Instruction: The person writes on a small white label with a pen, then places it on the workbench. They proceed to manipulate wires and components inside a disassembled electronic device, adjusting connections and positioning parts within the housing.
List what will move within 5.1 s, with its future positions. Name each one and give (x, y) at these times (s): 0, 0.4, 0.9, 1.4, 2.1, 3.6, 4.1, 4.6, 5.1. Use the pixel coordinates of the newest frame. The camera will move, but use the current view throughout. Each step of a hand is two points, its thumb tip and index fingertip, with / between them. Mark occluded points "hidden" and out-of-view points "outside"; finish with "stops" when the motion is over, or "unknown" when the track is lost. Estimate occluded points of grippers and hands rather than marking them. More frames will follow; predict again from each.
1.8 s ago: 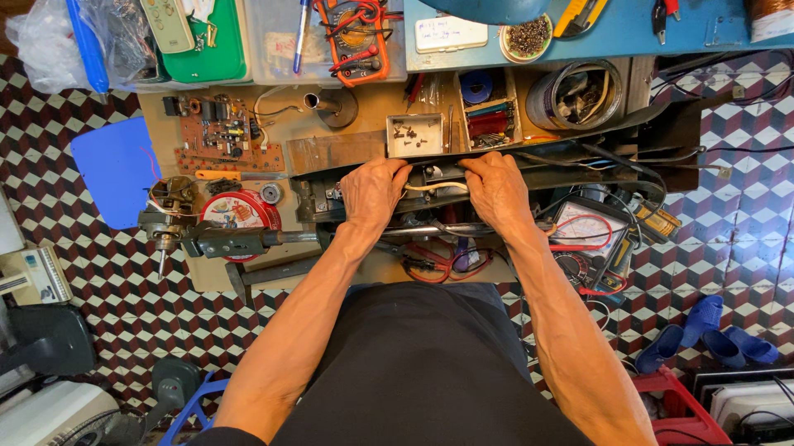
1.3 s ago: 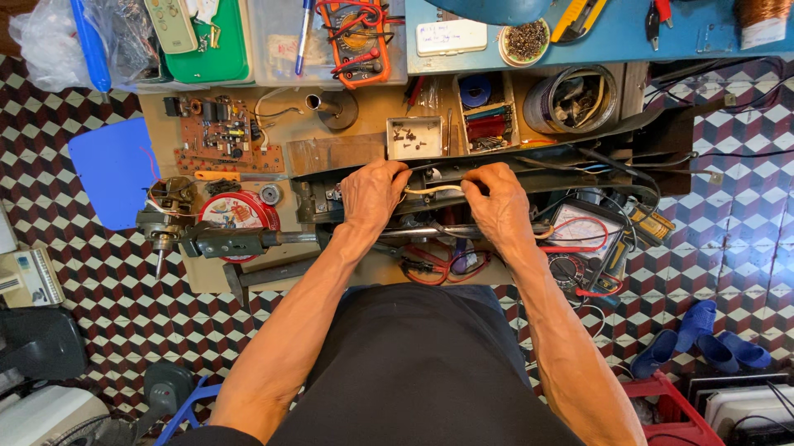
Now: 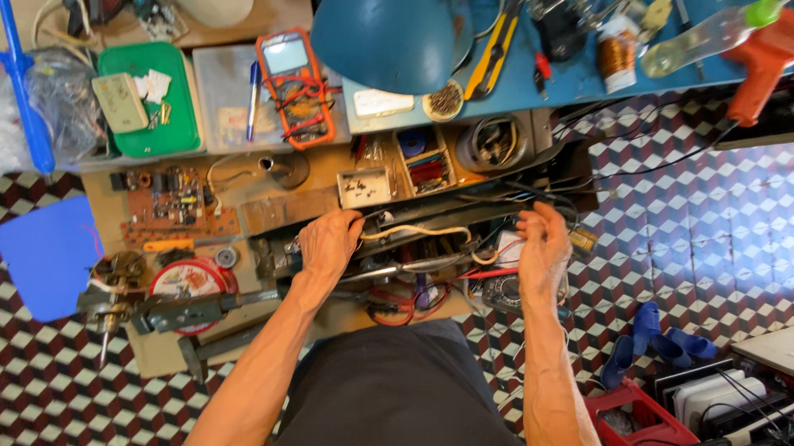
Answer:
cream sleeved cable: (422, 230) (432, 233) (440, 234) (440, 234) (421, 229) (418, 214) (418, 214) (436, 224) (421, 232)
long dark green fan housing: (432, 221) (431, 218) (438, 220) (438, 221) (417, 210) stops
left hand: (360, 221)/(356, 216) (365, 223)/(360, 216) (385, 220)/(370, 227) (376, 218)/(367, 220) (399, 221)/(404, 232) (279, 318)/(263, 303) (355, 312)/(357, 305) (417, 238)/(419, 225) (421, 235)/(421, 218)
right hand: (534, 217)/(534, 206) (527, 207)/(529, 194) (511, 173)/(515, 161) (480, 108)/(484, 79) (462, 218)/(460, 203) (388, 307)/(401, 275) (434, 307)/(443, 285) (530, 256)/(532, 244) (612, 188)/(605, 178)

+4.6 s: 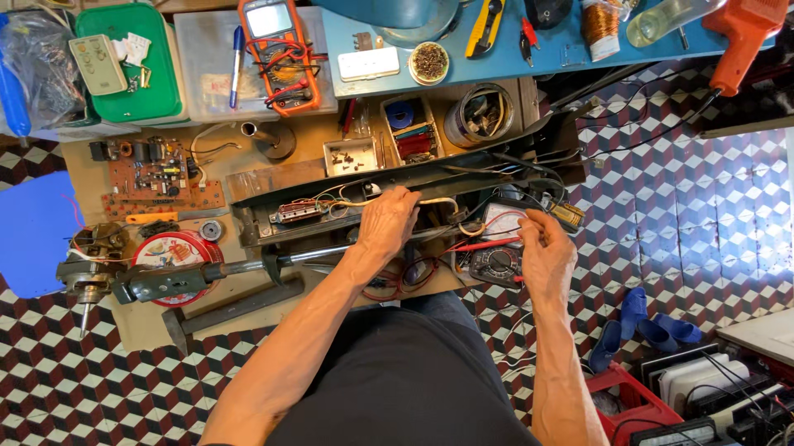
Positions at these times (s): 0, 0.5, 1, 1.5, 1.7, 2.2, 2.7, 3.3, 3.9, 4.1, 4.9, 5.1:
cream sleeved cable: (434, 201) (419, 208) (421, 195) (424, 195) (422, 195) (423, 199) (412, 216) (390, 207) (382, 208) (383, 208) (389, 210) (392, 210)
small dark plastic collar: hidden hidden (469, 210) (459, 209) (457, 207) (457, 205) (447, 208) (453, 213) (452, 212) (449, 209) (444, 215) (446, 216)
left hand: (415, 208)/(418, 196) (419, 204)/(419, 187) (425, 194)/(422, 186) (426, 200)/(420, 193) (425, 199)/(419, 193) (425, 204)/(421, 195) (423, 222)/(420, 207) (446, 216)/(440, 206) (440, 216)/(439, 214) (434, 212)/(441, 223) (430, 226)/(442, 209) (434, 230)/(448, 207)
right hand: (527, 224)/(529, 214) (608, 156)/(601, 147) (493, 212)/(489, 198) (460, 216)/(464, 199) (468, 210)/(470, 201) (455, 219)/(465, 196) (445, 226)/(454, 197) (448, 225)/(453, 196) (465, 220)/(466, 194) (468, 212)/(466, 201) stops

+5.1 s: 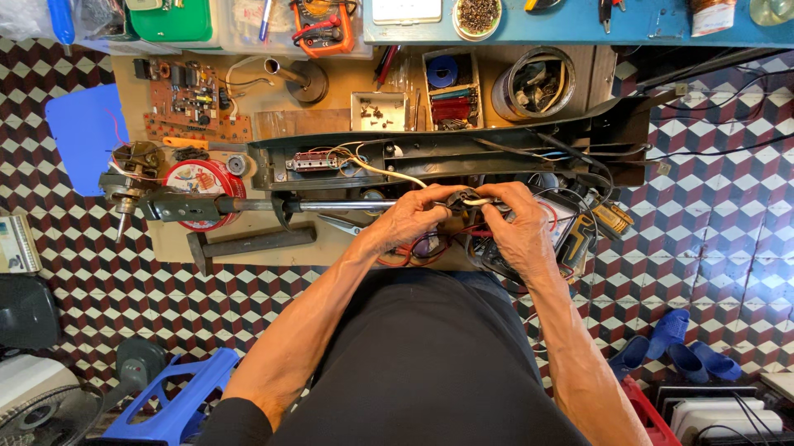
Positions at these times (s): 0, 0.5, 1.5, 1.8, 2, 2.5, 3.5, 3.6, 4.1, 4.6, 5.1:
small dark plastic collar: (460, 202) (462, 204) (465, 197) (464, 198) (466, 200) (467, 200) (477, 195) (476, 191) (468, 191) stops
left hand: (446, 214)/(468, 191) (448, 220)/(469, 194) (447, 188)/(462, 187) (448, 189)/(464, 186) (448, 194)/(463, 187) (448, 192)/(463, 187) (468, 184)/(476, 186) (460, 182)/(471, 179) (448, 197)/(456, 167) (459, 202)/(458, 175) (452, 199)/(463, 181)
right hand: (486, 207)/(481, 191) (485, 210)/(480, 193) (481, 206)/(479, 185) (473, 214)/(478, 190) (475, 214)/(478, 190) (471, 219)/(478, 190) (466, 217)/(479, 175) (471, 215)/(479, 179) (485, 204)/(477, 178) (462, 214)/(468, 180) (457, 223)/(475, 178)

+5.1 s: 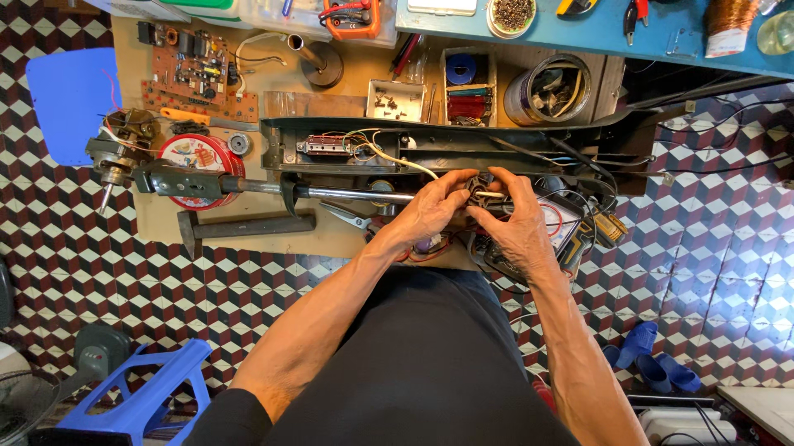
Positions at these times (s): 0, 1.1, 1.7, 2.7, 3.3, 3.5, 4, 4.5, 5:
left hand: (465, 191)/(476, 175) (465, 187)/(479, 175) (468, 184)/(480, 174) (485, 164)/(478, 177) (439, 196)/(446, 186) (461, 186)/(472, 182) (458, 186)/(468, 183) (454, 183)/(459, 186) (459, 184)/(467, 188)
right hand: (471, 213)/(492, 171) (479, 209)/(490, 180) (482, 208)/(490, 182) (479, 204)/(499, 167) (474, 193)/(497, 168) (473, 197)/(495, 171) (467, 201)/(484, 169) (466, 198)/(483, 168) (480, 194)/(501, 163)

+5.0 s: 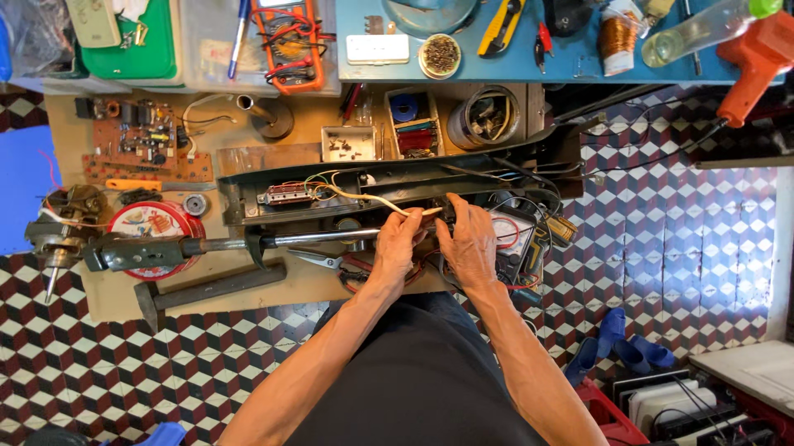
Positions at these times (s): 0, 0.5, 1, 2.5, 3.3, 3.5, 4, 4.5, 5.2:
cream sleeved cable: (392, 207) (399, 209) (401, 207) (431, 185) (428, 188) (428, 189) (430, 187) (433, 182) (428, 175)
small dark plastic collar: (445, 211) (453, 211) (456, 211) (407, 188) (399, 182) (398, 181) (399, 180) (404, 175) (402, 173)
left hand: (417, 212)/(425, 214) (412, 211)/(421, 211) (414, 211)/(424, 213) (412, 204)/(411, 168) (403, 199)/(395, 168) (401, 197)/(394, 165) (400, 197)/(398, 165) (412, 189)/(406, 158) (411, 189)/(402, 162)
right hand: (437, 219)/(451, 189) (447, 226)/(467, 198) (455, 216)/(461, 198) (451, 203)/(453, 187) (457, 200)/(454, 189) (454, 200)/(451, 190) (453, 197)/(452, 186) (454, 194)/(453, 183) (449, 184)/(447, 171)

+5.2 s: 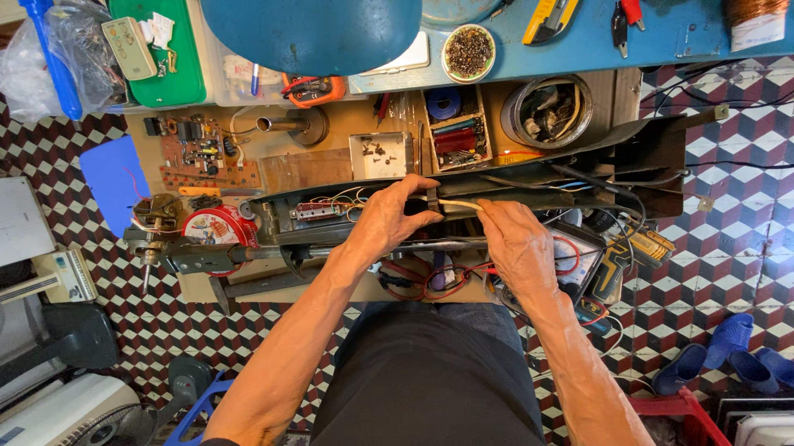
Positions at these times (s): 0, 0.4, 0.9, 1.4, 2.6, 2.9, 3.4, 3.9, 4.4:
cream sleeved cable: (460, 203) (459, 205) (434, 202) (435, 203) (405, 211) stops
small dark plastic collar: (432, 199) (434, 202) (439, 197) (443, 198) (449, 203) stops
left hand: (440, 219)/(433, 185) (442, 223)/(435, 183) (439, 219)/(428, 186) (423, 210)/(432, 194) (402, 254)/(399, 235) (363, 231)/(355, 214) (374, 229)/(369, 213) (365, 235)/(362, 227) (358, 212)/(356, 204)
right hand: (484, 217)/(482, 200) (479, 218)/(480, 204) (436, 208)/(449, 185) (437, 208)/(449, 185) (441, 218)/(453, 191) stops

